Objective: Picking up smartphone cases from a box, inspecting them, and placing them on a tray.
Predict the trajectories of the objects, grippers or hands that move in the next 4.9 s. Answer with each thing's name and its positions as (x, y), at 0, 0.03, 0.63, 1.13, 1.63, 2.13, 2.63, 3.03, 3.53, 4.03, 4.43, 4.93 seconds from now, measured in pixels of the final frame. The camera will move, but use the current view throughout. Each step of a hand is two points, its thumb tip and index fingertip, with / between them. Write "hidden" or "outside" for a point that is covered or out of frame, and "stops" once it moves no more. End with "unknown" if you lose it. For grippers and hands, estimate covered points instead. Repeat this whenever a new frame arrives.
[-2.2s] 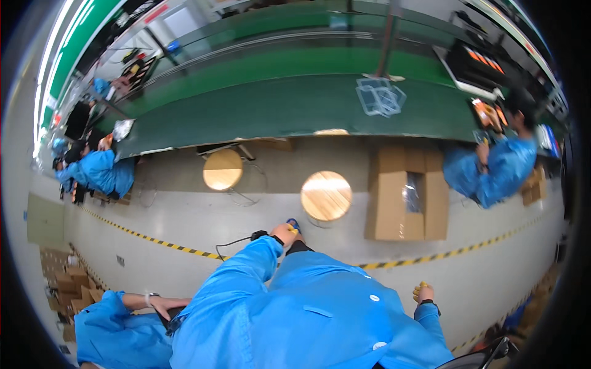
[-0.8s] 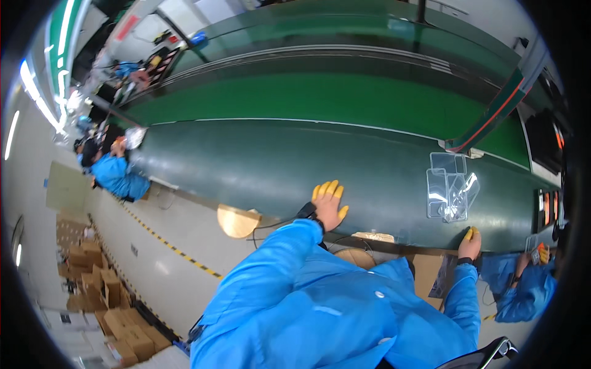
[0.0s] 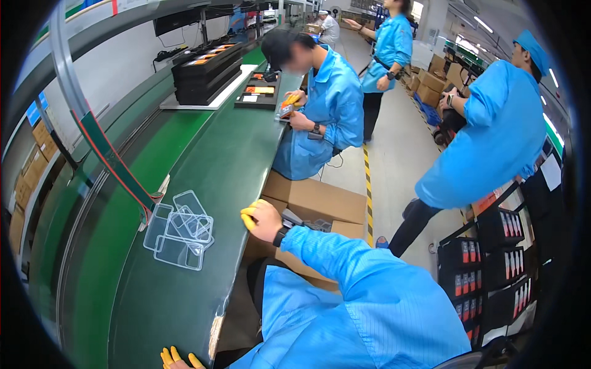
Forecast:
cardboard box: (314, 221) (314, 221) (305, 230) (308, 232) (299, 241) (303, 248) (304, 251) (299, 245) stops
left hand: (188, 354)/(170, 349) (189, 354)/(172, 348) (204, 326)/(187, 310) (205, 317)/(188, 302) (197, 314)/(180, 303) (198, 319)/(177, 308) (195, 321)/(174, 310) (193, 321)/(173, 310) (191, 323)/(170, 311) (193, 321)/(170, 310) (197, 314)/(175, 303) (190, 325)/(166, 313)
right hand: (245, 217)/(244, 214) (251, 216)/(251, 212) (302, 249)/(310, 251) (302, 240)/(311, 245) (279, 272)/(285, 276) (284, 269)/(292, 265) (285, 273)/(287, 272) (290, 245)/(291, 251) (286, 245)/(288, 254) (287, 241)/(289, 245) (300, 249)/(301, 250) (283, 251)/(284, 252)

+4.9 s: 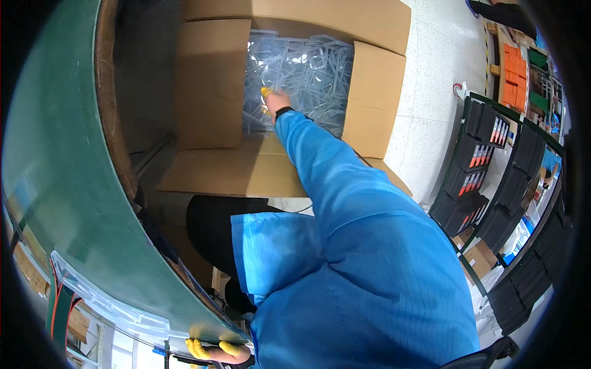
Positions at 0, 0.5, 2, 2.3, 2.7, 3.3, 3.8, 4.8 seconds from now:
right hand: (263, 90)/(265, 88) (265, 95)/(284, 92) (255, 89)/(286, 88) (254, 92)/(278, 85) (249, 98)/(272, 85) (254, 92)/(283, 87) stops

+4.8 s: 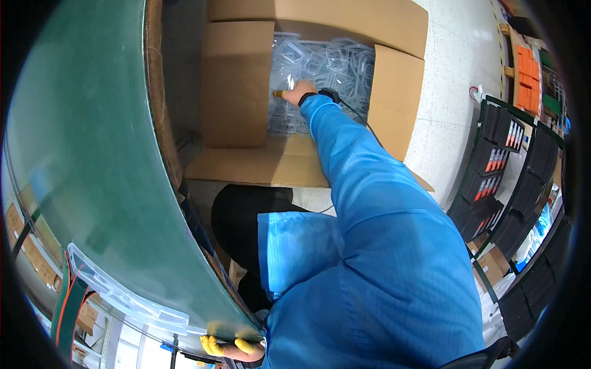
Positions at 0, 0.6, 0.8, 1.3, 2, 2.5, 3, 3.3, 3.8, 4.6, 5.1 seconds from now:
bunch of clear phone cases: (289, 74) (287, 78) (280, 80) (290, 79) (368, 67) (490, 322) (107, 282) (117, 289) stops
left hand: (239, 343)/(209, 337) (240, 343)/(209, 337) (240, 343)/(211, 338) (238, 340)/(208, 335) (230, 329)/(209, 329) (234, 330)/(217, 331) (229, 330)/(216, 332) (227, 330)/(217, 331) (225, 330)/(215, 330) (229, 341)/(225, 342) (243, 352)/(242, 351)
right hand: (277, 94)/(300, 87) (276, 100)/(281, 99) (266, 100)/(266, 100) (269, 93)/(283, 92) (377, 75)/(377, 65) unknown

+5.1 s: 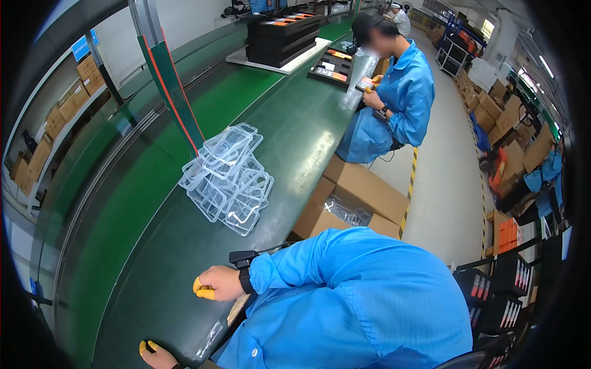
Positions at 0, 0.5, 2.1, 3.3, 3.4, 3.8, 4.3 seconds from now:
left hand: (148, 342)/(143, 343) (146, 338)/(139, 337) (153, 340)/(149, 338) (153, 341)/(150, 339) (153, 341)/(149, 340) (139, 365)/(122, 359) outside
right hand: (202, 294)/(200, 292) (199, 291)/(196, 289) (176, 306)/(171, 307) stops

